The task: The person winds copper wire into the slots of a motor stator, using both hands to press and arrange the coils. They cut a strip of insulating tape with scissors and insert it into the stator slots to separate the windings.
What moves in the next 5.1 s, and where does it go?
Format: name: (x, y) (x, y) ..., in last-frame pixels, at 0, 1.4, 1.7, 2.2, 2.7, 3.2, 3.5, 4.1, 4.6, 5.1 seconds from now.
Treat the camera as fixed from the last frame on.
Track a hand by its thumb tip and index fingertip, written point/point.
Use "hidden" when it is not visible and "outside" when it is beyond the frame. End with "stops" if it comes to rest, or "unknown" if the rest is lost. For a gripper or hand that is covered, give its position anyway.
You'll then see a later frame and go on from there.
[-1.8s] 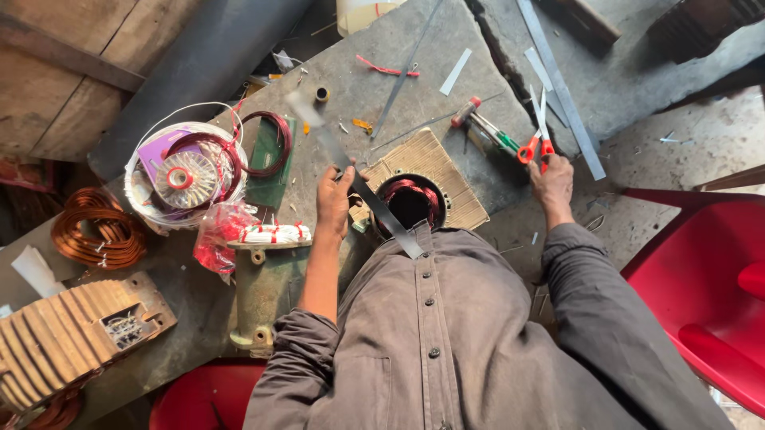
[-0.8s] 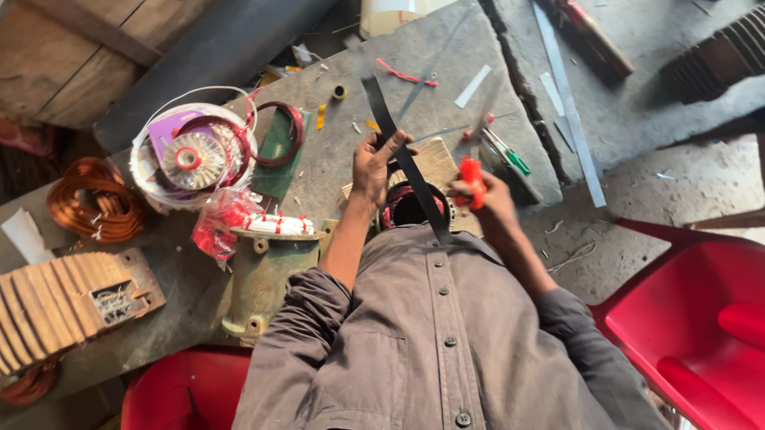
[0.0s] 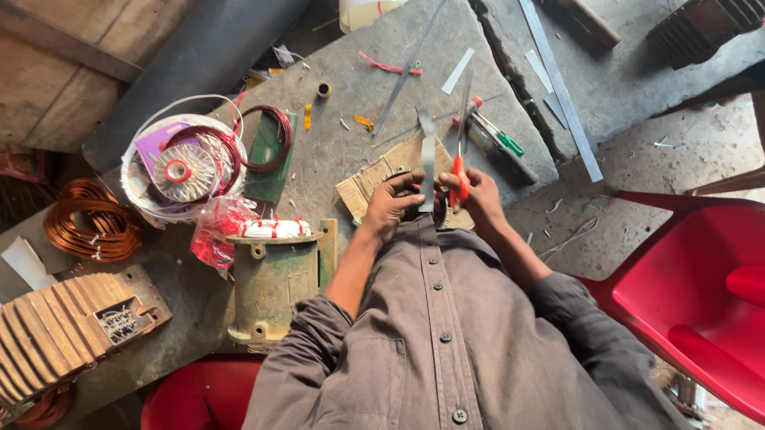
orange-handled scissors: (460, 150) (436, 170) (461, 143) (480, 129) (480, 127) (481, 130) (484, 124) (496, 105) (500, 87) (495, 91)
long black insulating strip: (428, 161) (396, 73) (418, 47) (434, 29) (438, 29) (442, 20) (445, 6) outside outside outside
left hand: (423, 199)/(426, 176) (409, 111)/(394, 63) (433, 91)/(419, 41) (448, 75)/(435, 26) (456, 85)/(436, 24) (461, 98)/(436, 29) (471, 94)/(444, 26) (490, 87)/(465, 14) outside (463, 4)/outside
right hand: (443, 177)/(445, 179) (438, 195)/(437, 202) (463, 167)/(461, 177) (482, 150)/(479, 161) (482, 151)/(485, 164) (479, 153)/(481, 167) (479, 146)/(483, 162) (488, 125)/(492, 144) (492, 107)/(497, 127) (489, 113)/(491, 131)

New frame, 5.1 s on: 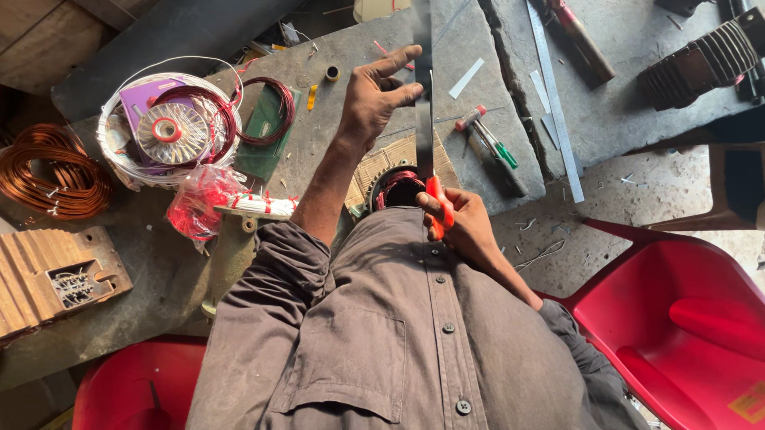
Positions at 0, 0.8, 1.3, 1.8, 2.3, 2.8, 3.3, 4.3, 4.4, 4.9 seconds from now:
orange-handled scissors: (434, 176) (439, 175) (439, 171) (444, 180) (443, 183) (434, 197) (433, 208) (418, 209) (419, 207) (424, 201)
long black insulating strip: (423, 66) (429, 71) (432, 59) (437, 83) (438, 94) (422, 95) (421, 114) (420, 148) (422, 157) (425, 171)
left hand: (421, 90)/(419, 51) (426, 121)/(423, 70) (431, 62)/(429, 27) (432, 91)/(429, 53) (435, 111)/(428, 64) (425, 78)/(424, 46) (424, 105)/(417, 57) (413, 122)/(414, 81) (412, 128)/(411, 85) (412, 143)/(412, 92)
right hand: (423, 196)/(425, 209) (423, 189)/(426, 205) (423, 185)/(427, 205) (429, 189)/(428, 201) (429, 185)/(428, 202) (417, 201)/(420, 216) (412, 210)/(415, 223) (404, 226)/(412, 243) stops

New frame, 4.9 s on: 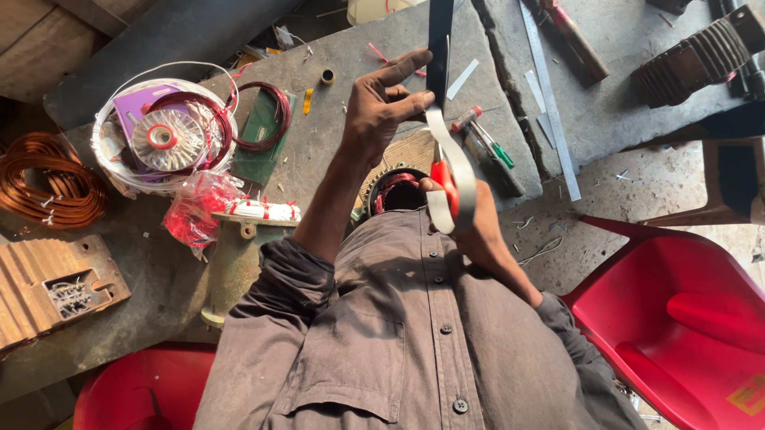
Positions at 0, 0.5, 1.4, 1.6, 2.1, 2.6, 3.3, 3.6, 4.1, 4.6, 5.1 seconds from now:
orange-handled scissors: (440, 155) (432, 172) (453, 165) (458, 153) (462, 128) (486, 122) (484, 182) (497, 202) stops
long black insulating strip: (439, 129) (422, 125) (441, 144) (443, 140) (443, 137) (423, 145) (322, 117) (440, 197) (498, 203) (399, 230) (404, 223)
left hand: (426, 101)/(424, 52) (426, 66)/(426, 31) (446, 108)/(444, 53) (455, 105)/(454, 47) (456, 100)/(455, 42) (428, 112)/(426, 59) (327, 142)/(321, 141) (443, 228)/(433, 196) (410, 288)/(400, 289) (389, 239)/(388, 233) (399, 231)/(393, 230)
right hand: (425, 185)/(430, 205) (419, 197)/(415, 206) (431, 190)/(430, 199) (440, 181)/(437, 190) (445, 159)/(439, 165) (453, 149)/(452, 153) (469, 189)/(487, 164) (457, 223)/(448, 184) (525, 211)/(509, 201) (419, 233)/(408, 227) (423, 236)/(414, 221)

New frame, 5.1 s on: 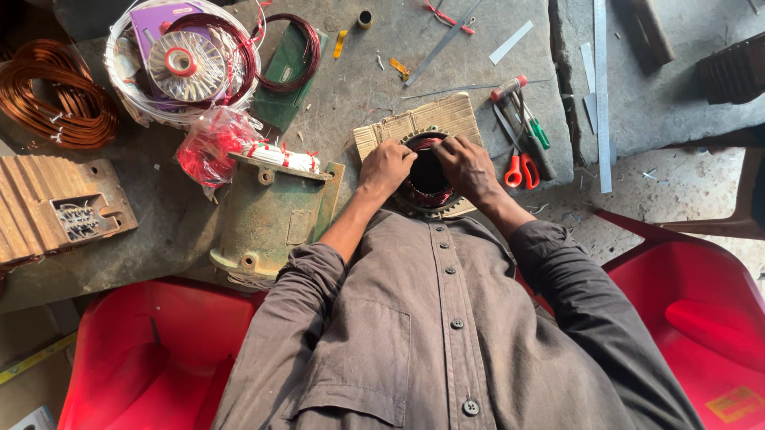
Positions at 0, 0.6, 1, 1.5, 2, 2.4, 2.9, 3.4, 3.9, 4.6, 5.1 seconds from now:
long black insulating strip: (426, 146) (432, 135) (441, 137) (437, 137) (435, 139) (443, 140) (453, 178) (454, 191) (455, 204) (442, 229) (450, 211)
left hand: (420, 151)/(414, 151) (424, 144)/(410, 144) (437, 140)/(409, 135) (435, 138)/(404, 132) (437, 140)/(405, 131) (435, 130)/(420, 122) (450, 144)/(455, 141) (466, 136)/(470, 129) (467, 171)/(463, 154) (436, 261)/(423, 249) (427, 193)/(420, 204)
right hand: (442, 162)/(436, 146) (454, 154)/(444, 144) (454, 149)/(457, 142) (449, 149)/(455, 142) (446, 148)/(451, 143) (447, 158)/(459, 148) (450, 181)/(459, 190) (450, 183)/(459, 188) (455, 197)/(465, 195) (450, 219)/(463, 225) (476, 193)/(470, 205)

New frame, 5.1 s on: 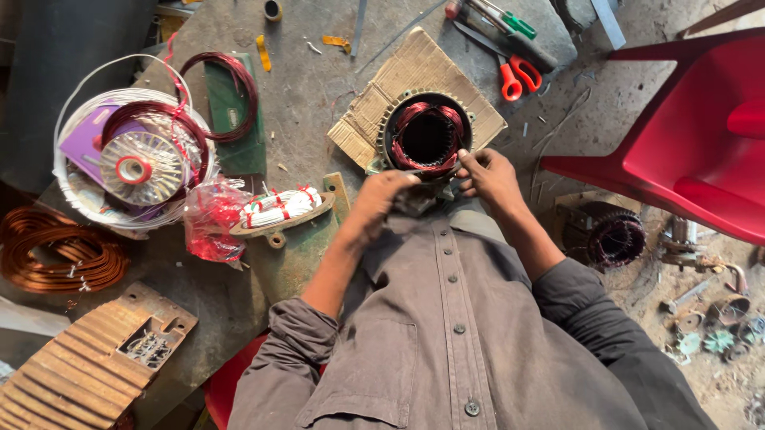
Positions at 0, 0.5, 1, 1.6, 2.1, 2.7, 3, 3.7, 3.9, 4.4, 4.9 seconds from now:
long black insulating strip: (447, 182) (451, 191) (461, 183) (453, 174) (455, 177) (460, 174) (468, 173) (466, 180) (468, 179) (443, 190) (411, 195)
left hand: (418, 180)/(417, 190) (437, 224)/(416, 196) (454, 203)/(443, 196) (449, 179)/(441, 176) (447, 177)/(442, 173) (466, 126)/(458, 134) (473, 125)/(460, 121) (477, 138)/(460, 122) (475, 134)/(466, 120) (426, 199)/(441, 188) (393, 190)/(385, 188)
right hand: (462, 152)/(462, 164) (461, 160)/(464, 170) (464, 159)/(465, 174) (455, 156)/(456, 161) (457, 152)/(459, 159) (463, 157)/(467, 161) (466, 161)/(466, 163) (468, 173)/(463, 173) (467, 173)/(466, 166) (457, 190)/(447, 188) (436, 180)/(438, 176)

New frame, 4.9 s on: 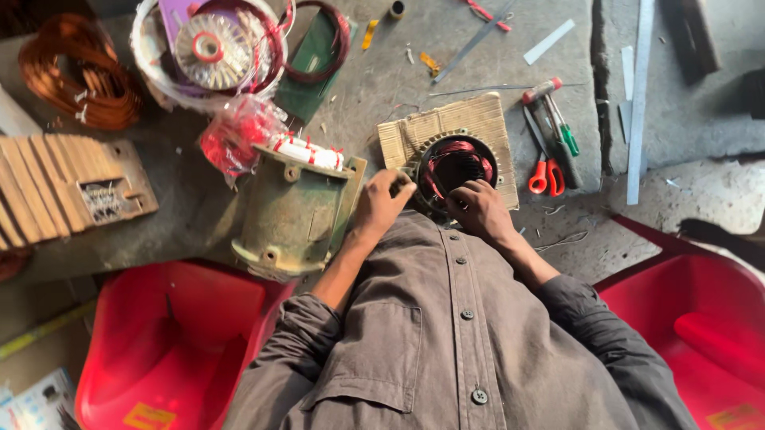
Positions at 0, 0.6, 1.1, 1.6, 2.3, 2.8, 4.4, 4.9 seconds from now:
long black insulating strip: (424, 201) (416, 191) (437, 191) (403, 158) (417, 152) (410, 163) hidden hidden
left hand: (416, 186)/(409, 181) (440, 206)/(435, 199) (442, 187)/(443, 193) (434, 172)/(425, 191) (428, 177)/(422, 180) (422, 173)/(410, 176) outside outside
right hand: (449, 202)/(452, 200) (451, 213)/(452, 201) (451, 197)/(448, 188) (446, 186)/(444, 179) (440, 183)/(443, 172) (421, 191)/(425, 179) unknown

